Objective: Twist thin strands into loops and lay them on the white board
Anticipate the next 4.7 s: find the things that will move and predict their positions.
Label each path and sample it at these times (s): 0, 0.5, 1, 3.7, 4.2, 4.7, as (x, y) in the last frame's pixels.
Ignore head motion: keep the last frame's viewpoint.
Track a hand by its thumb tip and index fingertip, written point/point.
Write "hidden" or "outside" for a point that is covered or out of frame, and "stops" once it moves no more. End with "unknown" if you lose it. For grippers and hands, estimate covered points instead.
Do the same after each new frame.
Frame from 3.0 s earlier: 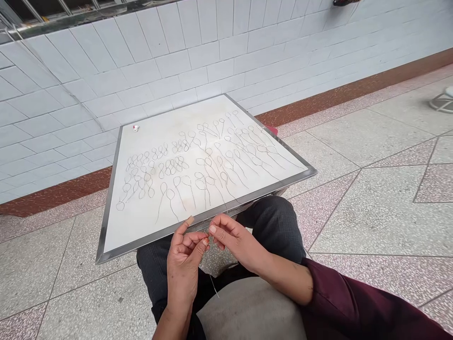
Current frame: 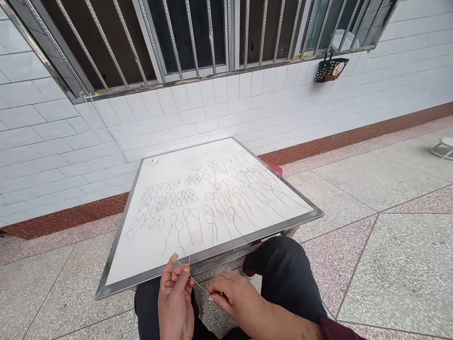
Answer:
thin looped wire strand: (193, 278) (196, 256) (213, 236) (231, 161) hidden hidden
left hand: (189, 265)/(175, 255) (194, 246)/(184, 237) (166, 242)/(163, 238) unknown
right hand: (209, 300)/(208, 301) (215, 271)/(213, 277) (228, 238)/(225, 242) (231, 164)/(233, 161) unknown

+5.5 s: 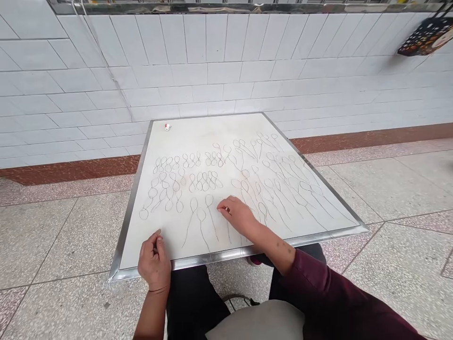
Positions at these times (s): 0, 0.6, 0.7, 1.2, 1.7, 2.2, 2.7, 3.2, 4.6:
thin looped wire strand: (179, 199) (179, 199) (179, 199) (179, 199) (184, 203) (207, 243) (238, 277) (259, 298) (233, 292)
left hand: (158, 238)/(159, 232) (157, 241)/(155, 231) (157, 241)/(155, 231) (157, 242)/(156, 232) (158, 243)/(155, 233) (202, 244)/(189, 226) (228, 274)/(217, 249) (254, 293)/(235, 263) (250, 301)/(215, 260)
right hand: (221, 210)/(218, 213) (205, 198)/(201, 203) (207, 194)/(203, 199) (180, 204)/(181, 205) (186, 207)/(185, 209) (210, 242)/(205, 240) (237, 266)/(233, 263) (260, 296)/(246, 281) (263, 317)/(246, 301)

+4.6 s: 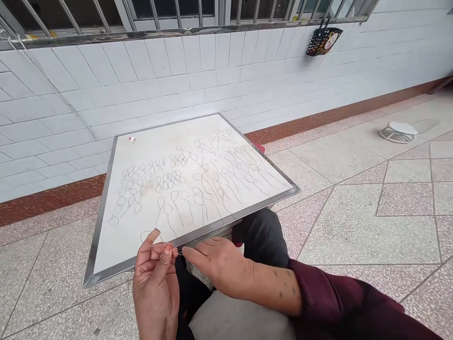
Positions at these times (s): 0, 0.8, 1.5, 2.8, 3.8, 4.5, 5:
thin looped wire strand: (170, 248) (163, 256) (168, 259) (172, 268) (186, 255) (191, 256) (196, 267)
left hand: (173, 245)/(156, 230) (165, 250)/(145, 231) (163, 249)/(149, 232) (173, 254)/(160, 235) (187, 254)/(179, 234) (197, 256)/(188, 238) (196, 257)/(187, 238)
right hand: (199, 263)/(185, 255) (199, 278)/(178, 256) (204, 281)/(181, 259) (203, 276)/(194, 256) (193, 258)/(188, 250) (192, 251)/(194, 251) (189, 253)/(194, 256)

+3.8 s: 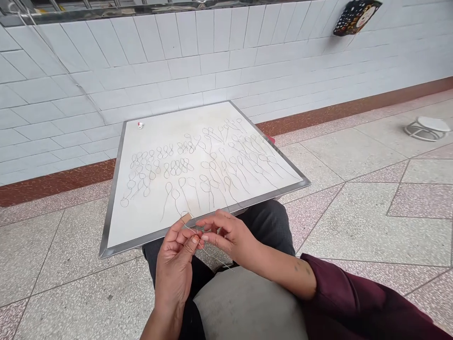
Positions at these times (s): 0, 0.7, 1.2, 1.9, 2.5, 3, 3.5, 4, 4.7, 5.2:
thin looped wire strand: (197, 232) (202, 234) (207, 245) (204, 236) (200, 242) (200, 241) (200, 248) (198, 246) (199, 248) (200, 240)
left hand: (197, 233)/(189, 215) (206, 236)/(197, 220) (205, 236)/(196, 219) (204, 237)/(193, 219) (202, 239)/(190, 220) (200, 236)/(189, 219) (201, 236)/(193, 222) (198, 236)/(189, 221) (199, 236)/(193, 228) (199, 235)/(193, 225)
right hand: (202, 237)/(197, 230) (201, 231)/(203, 231) (199, 232)/(203, 235) (207, 226)/(196, 211) (204, 237)/(202, 247) (198, 235)/(201, 235) (198, 233)/(198, 233) (194, 234)/(194, 224) (198, 227)/(198, 222) (199, 224)/(196, 230)

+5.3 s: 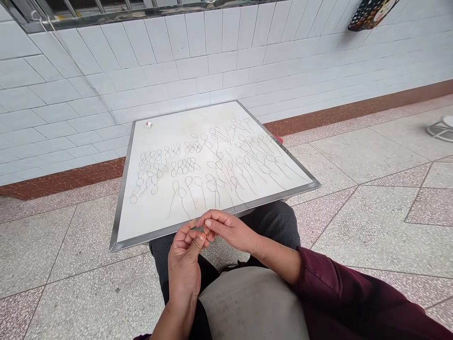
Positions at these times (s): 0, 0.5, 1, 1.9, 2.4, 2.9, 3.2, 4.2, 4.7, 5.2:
thin looped wire strand: (206, 238) (205, 237) (205, 237) (206, 237) (207, 240) (206, 240) (204, 241) (204, 245) (196, 240) (204, 244)
left hand: (205, 231)/(200, 222) (204, 231)/(196, 220) (204, 231)/(196, 221) (206, 232)/(199, 221) (205, 233)/(199, 223) (206, 233)/(200, 224) (204, 233)/(199, 225) (205, 234)/(199, 224) (196, 233)/(186, 225) (204, 238)/(195, 224)
right hand: (204, 222)/(200, 229) (202, 224)/(199, 225) (203, 224)/(199, 226) (202, 217)/(200, 224) (204, 217)/(201, 218) (203, 217)/(197, 226) (205, 220)/(197, 225) (210, 227)/(204, 230) (197, 250)/(201, 241) (207, 251)/(206, 250)

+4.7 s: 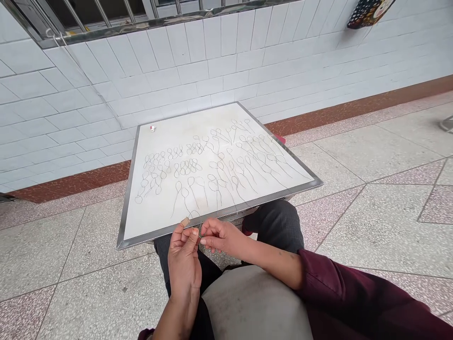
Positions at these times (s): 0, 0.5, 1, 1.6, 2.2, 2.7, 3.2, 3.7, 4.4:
thin looped wire strand: (197, 235) (205, 239) (209, 240) (203, 234) (203, 230) (200, 227) stops
left hand: (197, 228)/(188, 221) (205, 233)/(196, 221) (207, 234)/(199, 219) (203, 228)/(190, 220) (203, 226)/(190, 222) (200, 223)/(186, 220) (198, 221)/(185, 219) (194, 221)/(182, 218) (198, 222)/(186, 220)
right hand: (199, 244)/(202, 237) (208, 246)/(207, 245) (214, 244)/(211, 249) (212, 237)/(211, 240) (213, 238)/(215, 240) (208, 236)/(210, 234) (209, 234)/(208, 232) (210, 237)/(212, 238) (212, 240)/(212, 243)

